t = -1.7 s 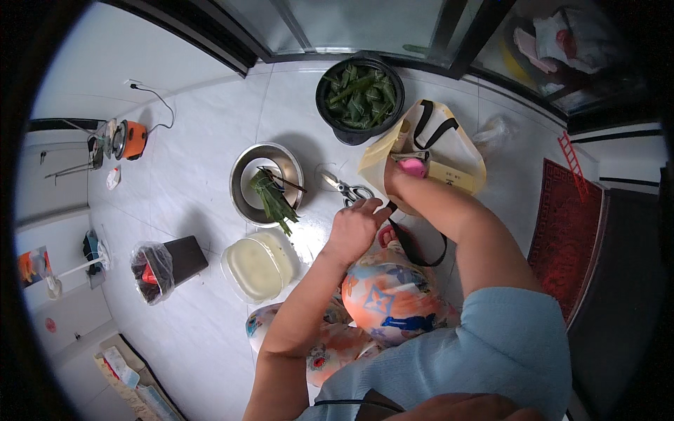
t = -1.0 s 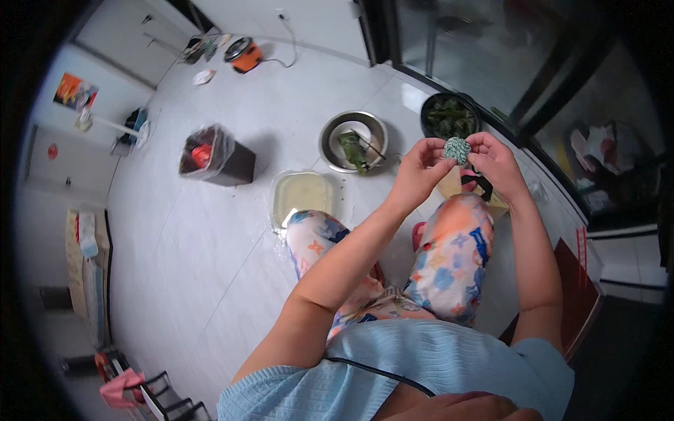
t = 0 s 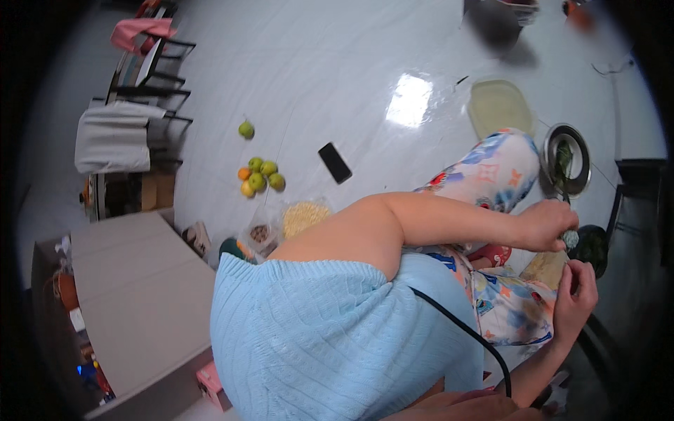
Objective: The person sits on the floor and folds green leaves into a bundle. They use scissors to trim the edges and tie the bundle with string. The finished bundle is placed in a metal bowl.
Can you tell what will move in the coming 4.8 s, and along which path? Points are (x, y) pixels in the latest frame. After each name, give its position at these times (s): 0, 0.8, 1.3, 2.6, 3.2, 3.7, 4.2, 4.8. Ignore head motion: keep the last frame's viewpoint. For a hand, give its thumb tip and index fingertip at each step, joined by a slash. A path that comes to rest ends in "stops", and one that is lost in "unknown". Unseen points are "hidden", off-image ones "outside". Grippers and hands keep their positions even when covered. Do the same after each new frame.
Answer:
green and white string ball: (570, 239) (576, 208) (568, 241) (546, 262) (559, 196) (517, 259) (529, 261) (545, 221)
left hand: (560, 245)/(569, 225) (564, 220)/(577, 199) (552, 246)/(569, 229) (538, 263)/(554, 245) (541, 212)/(561, 199) (510, 241)/(534, 236) (520, 259)/(540, 247) (530, 232)/(546, 217)
right hand: (568, 268)/(569, 266) (547, 252)/(550, 248) (559, 252)/(559, 252) (551, 260)/(556, 263) (526, 260)/(528, 261) (538, 253)/(537, 254) (538, 250)/(538, 249) (521, 257)/(523, 254)

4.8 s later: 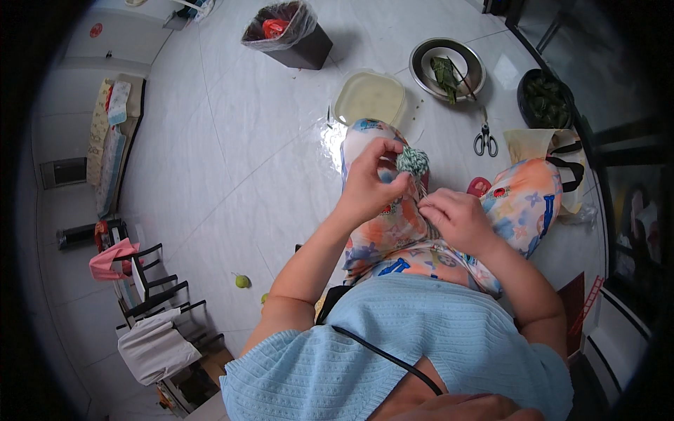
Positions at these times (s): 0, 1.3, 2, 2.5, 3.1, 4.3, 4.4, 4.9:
green and white string ball: (412, 162) (451, 192) (557, 248) (574, 209) (593, 207) hidden hidden (591, 204)
yellow tote bag with black handles: (548, 158) (548, 158) (548, 158) (548, 158) (548, 158) (548, 158) (548, 158) (548, 174)
clear plastic bag of yellow food: (584, 215) (584, 215) (584, 215) (584, 215) (595, 195) (583, 208) (586, 203) (602, 193)
left hand: (409, 184)/(409, 159) (427, 201)/(433, 171) (426, 132)/(438, 109) (467, 111)/(480, 95) (462, 104)/(473, 91) (462, 99)/(468, 82) (462, 95)/(469, 79) (489, 100)/(492, 86)
right hand: (428, 205)/(430, 200) (448, 208)/(451, 176) (559, 247)/(556, 244) (570, 208)/(574, 211) (610, 205)/(608, 208) (580, 223)/(579, 227) (579, 221)/(579, 224) (565, 211)/(569, 216)

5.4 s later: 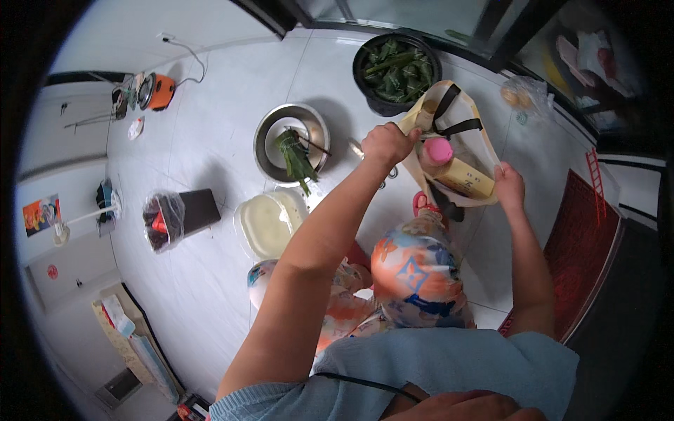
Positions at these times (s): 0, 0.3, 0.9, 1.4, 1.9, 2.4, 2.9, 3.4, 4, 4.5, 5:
yellow tote bag with black handles: (448, 147) (460, 141) (524, 121) (515, 118) (497, 116) stops
left hand: (416, 134)/(390, 140) (424, 129)/(413, 132) (494, 91)/(478, 90) (443, 127)/(435, 122) (254, 253)/(257, 252) (351, 307)/(352, 307) (357, 302)/(359, 303) (293, 252)/(286, 250) (325, 318)/(320, 314) (370, 344)/(374, 346) (355, 334)/(360, 340)
right hand: (496, 166)/(497, 165) (515, 170)/(513, 168) (571, 151)/(570, 149) (569, 148)/(574, 143) (535, 141)/(533, 123) (328, 195)/(303, 183) (313, 162)/(305, 153) (303, 186)/(290, 179) (321, 151)/(310, 145) (331, 122)/(320, 114) (422, 98)/(400, 78)

